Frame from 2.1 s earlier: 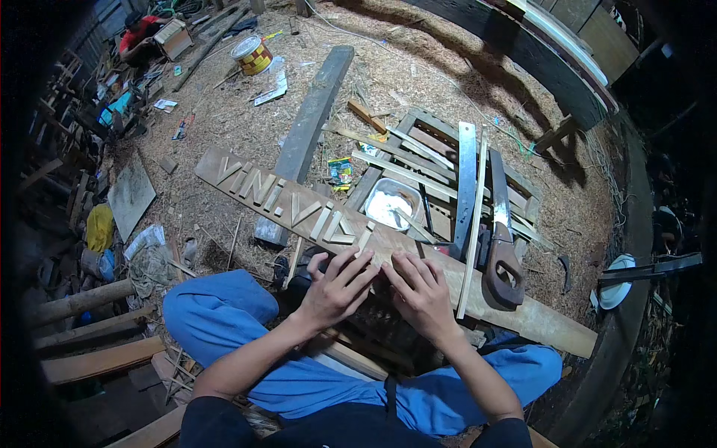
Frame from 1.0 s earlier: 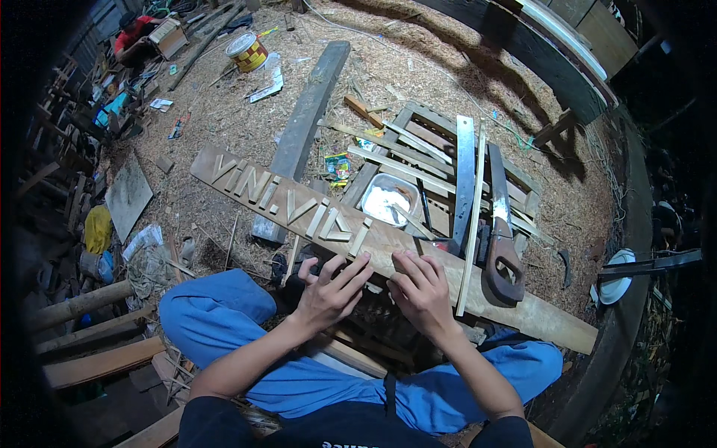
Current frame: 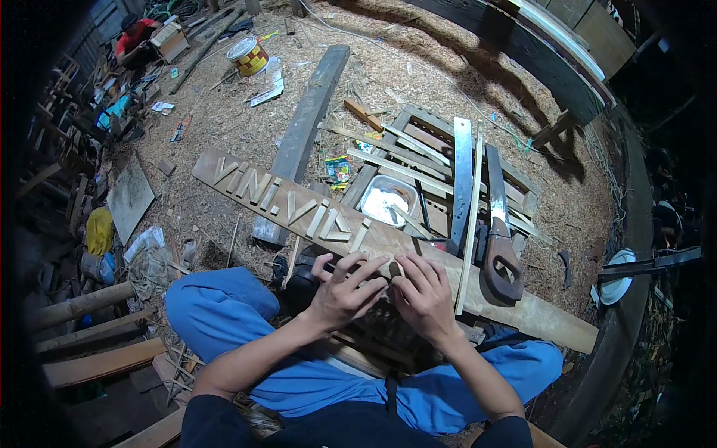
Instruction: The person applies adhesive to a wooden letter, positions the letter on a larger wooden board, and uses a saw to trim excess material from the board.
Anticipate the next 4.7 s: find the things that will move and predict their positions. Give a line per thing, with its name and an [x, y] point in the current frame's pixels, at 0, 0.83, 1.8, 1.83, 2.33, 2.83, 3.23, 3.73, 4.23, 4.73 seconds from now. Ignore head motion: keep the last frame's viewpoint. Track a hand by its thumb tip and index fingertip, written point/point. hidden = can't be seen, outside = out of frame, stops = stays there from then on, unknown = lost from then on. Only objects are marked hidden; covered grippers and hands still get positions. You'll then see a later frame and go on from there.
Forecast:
long thin wooden strip: [473, 218] [473, 218] [473, 218] [473, 218] [473, 218] [473, 218] [483, 202] [496, 196] [519, 197] [535, 238]
left hand: [379, 288]/[379, 280] [402, 291]/[401, 285] [404, 269]/[418, 247] [405, 270]/[420, 248] [411, 270]/[425, 251] [414, 264]/[431, 242] [413, 263]/[428, 244] [434, 296]/[446, 268] [433, 309]/[437, 299] [423, 291]/[436, 279]
right hand: [396, 284]/[398, 276] [423, 287]/[430, 280] [430, 280]/[434, 260] [430, 281]/[434, 260] [433, 285]/[435, 262] [446, 276]/[444, 256] [451, 279]/[447, 258] [456, 277]/[459, 265] [457, 278]/[461, 273] [463, 279]/[459, 261]

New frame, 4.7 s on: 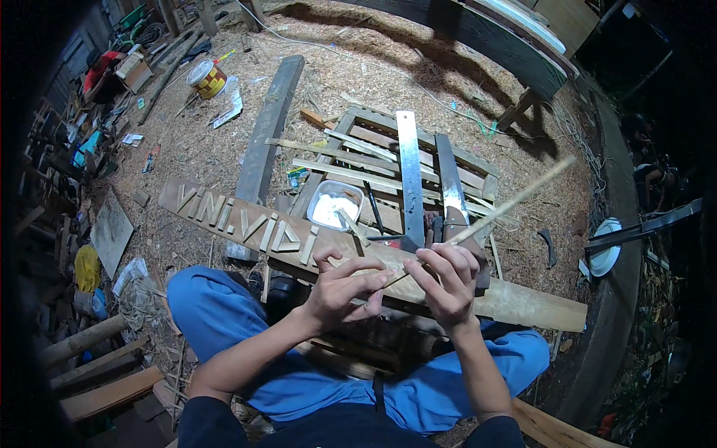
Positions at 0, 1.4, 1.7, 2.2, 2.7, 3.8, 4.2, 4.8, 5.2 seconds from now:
long thin wooden strip: [481, 224] [461, 290] [459, 290] [458, 284] [417, 278] [306, 299] [308, 305] [336, 286] [334, 277]
left hand: [378, 292]/[387, 278] [367, 266]/[372, 257] [367, 268]/[372, 257] [365, 259]/[367, 244] [315, 219]/[317, 198] [284, 225]/[278, 195] [300, 244]/[298, 212] [346, 244]/[339, 201] [341, 229]/[334, 187]
right hand: [418, 275]/[409, 257] [404, 281]/[403, 266] [406, 284]/[398, 265] [414, 280]/[411, 261] [373, 259]/[361, 233] [288, 247]/[282, 221] [324, 248]/[323, 224] [383, 224]/[386, 216] [386, 222]/[390, 216]

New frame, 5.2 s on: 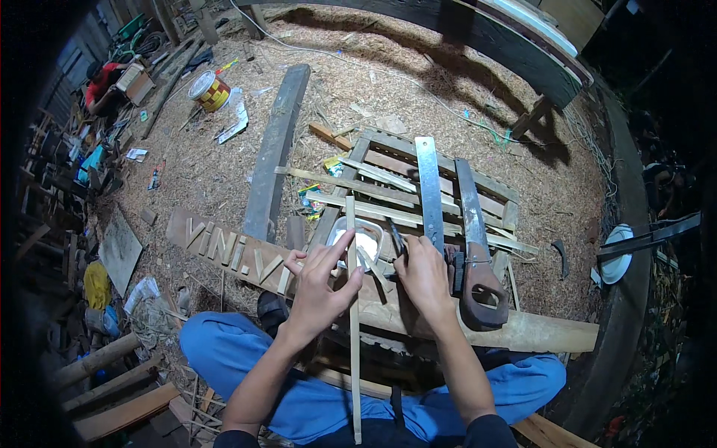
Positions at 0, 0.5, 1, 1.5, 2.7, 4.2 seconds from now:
long thin wooden strip: [354, 317] [328, 328] [278, 331] [277, 362] [275, 355] [256, 351]
black pencil: [399, 244] [412, 254] [399, 234] [371, 232] [330, 218] [325, 233]
left hand: [361, 270]/[352, 227] [346, 260]/[342, 217] [291, 259]/[286, 221] [307, 296]/[308, 260] [304, 302]/[300, 271] [270, 290]/[262, 264]
right hand: [404, 254]/[409, 247] [421, 273]/[429, 265] [407, 271]/[414, 256] [372, 278]/[378, 261] [319, 255]/[319, 233] [323, 273]/[329, 258]

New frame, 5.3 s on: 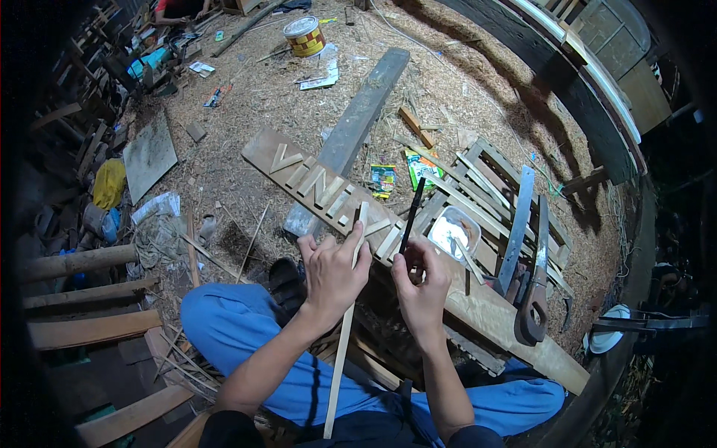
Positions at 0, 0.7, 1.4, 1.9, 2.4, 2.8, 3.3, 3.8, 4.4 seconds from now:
long thin wooden strip: [346, 319] [374, 312] [357, 314] stops
left hand: [365, 243]/[359, 223] [366, 235]/[355, 212] [366, 254]/[356, 218] [363, 262]/[358, 224] [362, 264]/[358, 226] stops
right hand: [397, 253]/[407, 239] [403, 258]/[413, 240] [387, 248]/[398, 232] [387, 245]/[397, 230] [388, 231]/[399, 222] [386, 226]/[396, 218] [388, 223]/[396, 217] [383, 224]/[393, 222] [377, 225]/[391, 228]

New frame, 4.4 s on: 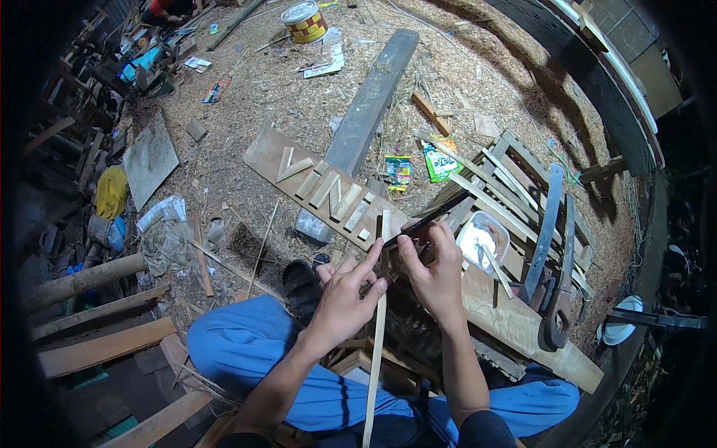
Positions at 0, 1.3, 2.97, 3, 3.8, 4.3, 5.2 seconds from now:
long thin wooden strip: [380, 327] [379, 327] [380, 329] [380, 329] [383, 329] [384, 327] [428, 339]
black pencil: [427, 220] [433, 224] [431, 228] [429, 229] [437, 228] [452, 223] [539, 300]
left hand: [385, 283]/[378, 239] [380, 288]/[378, 239] [387, 287]/[381, 239] [387, 288]/[381, 240] [390, 290]/[385, 240] [392, 288]/[386, 240] [450, 290]/[449, 240]
right hand: [401, 237]/[415, 239] [407, 240]/[409, 230] [406, 246]/[411, 236] [407, 245]/[411, 235] [410, 241]/[413, 232] [418, 236]/[422, 228] [521, 283]/[521, 275]

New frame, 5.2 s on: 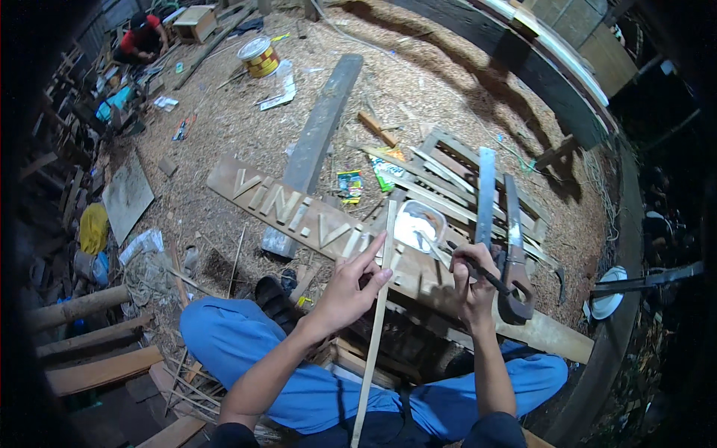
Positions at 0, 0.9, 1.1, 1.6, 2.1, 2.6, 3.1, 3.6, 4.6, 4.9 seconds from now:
long thin wooden strip: [378, 321] [439, 303] [415, 284] [450, 213] [462, 232] stops
black pencil: [482, 270] [535, 315] [517, 319] [479, 336] [468, 335] [484, 337] [483, 346] stops
left hand: [390, 272]/[383, 228] [485, 303]/[523, 279] [466, 305]/[507, 294] [452, 290]/[480, 278] [457, 289]/[473, 274] [462, 316]/[468, 299] [466, 324]/[468, 298] stops
right hand: [460, 257]/[459, 249] [524, 300]/[538, 295] [511, 305]/[521, 297] [475, 318]/[484, 313] [466, 315]/[473, 314] [476, 320]/[484, 314] [479, 319]/[487, 311] [470, 319]/[478, 318] stops

